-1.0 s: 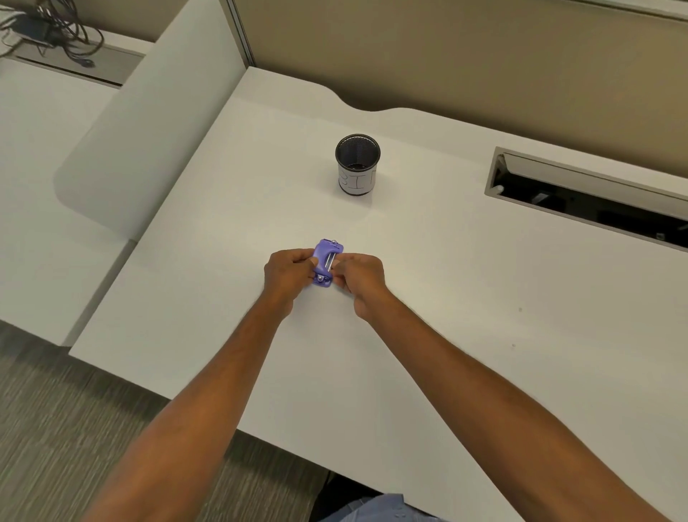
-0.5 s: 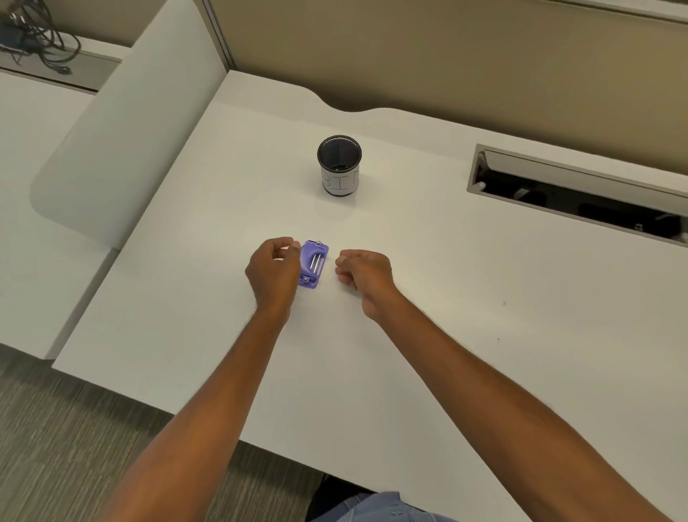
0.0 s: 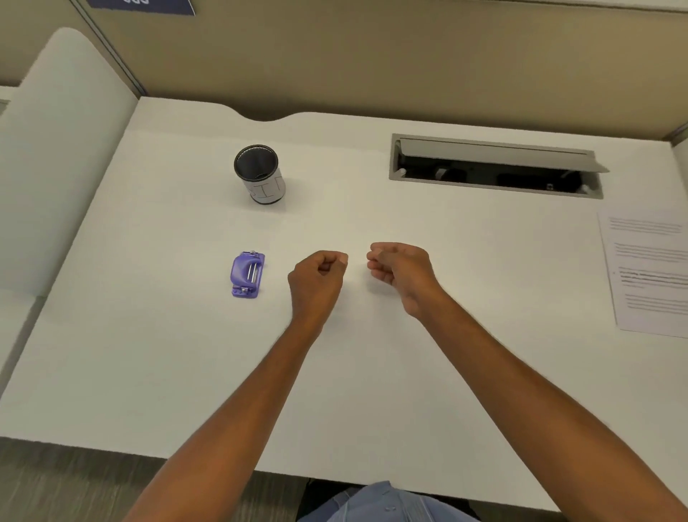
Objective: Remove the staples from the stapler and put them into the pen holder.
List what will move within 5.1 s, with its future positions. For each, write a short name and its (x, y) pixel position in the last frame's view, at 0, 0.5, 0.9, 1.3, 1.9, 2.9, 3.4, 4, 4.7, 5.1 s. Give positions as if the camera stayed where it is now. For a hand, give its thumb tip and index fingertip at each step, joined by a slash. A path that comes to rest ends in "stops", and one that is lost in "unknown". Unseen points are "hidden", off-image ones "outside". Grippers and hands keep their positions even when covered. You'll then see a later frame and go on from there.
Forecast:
tiny staple-like scrap: (436, 312) (436, 312) hidden hidden hidden (405, 305) hidden hidden hidden hidden
left hand: (340, 256)/(343, 257) (426, 299)/(428, 295) (438, 310)/(436, 311) (432, 306)/(426, 317) (434, 303)/(425, 305) (412, 308)/(413, 304) (416, 308)/(415, 310) (406, 306)/(404, 310) (389, 298)/(389, 303) (390, 299)/(390, 303)
right hand: (377, 257)/(374, 251) (474, 272)/(468, 268) (492, 283)/(485, 279) (495, 284)/(488, 279) (462, 278)/(454, 283) (458, 277)/(457, 285) (454, 282)/(447, 287) (454, 278)/(459, 287) (448, 273)/(440, 266) (445, 281)/(444, 273)

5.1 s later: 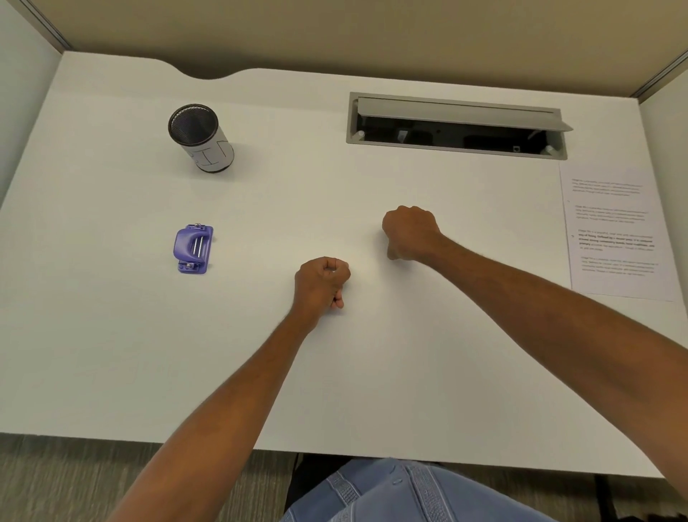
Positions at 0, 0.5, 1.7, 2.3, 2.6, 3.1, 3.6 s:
left hand: (344, 270)/(346, 274) (344, 268)/(344, 273) (177, 122)/(183, 134) (169, 120)/(171, 129) (172, 121)/(172, 133) (176, 117)/(182, 124) (173, 116)/(178, 123)
right hand: (403, 250)/(400, 241) (427, 243)/(434, 246) (213, 123)/(211, 121) (197, 116)/(203, 113) (194, 117)/(204, 117) (193, 115)/(192, 114) (183, 116)/(188, 118)

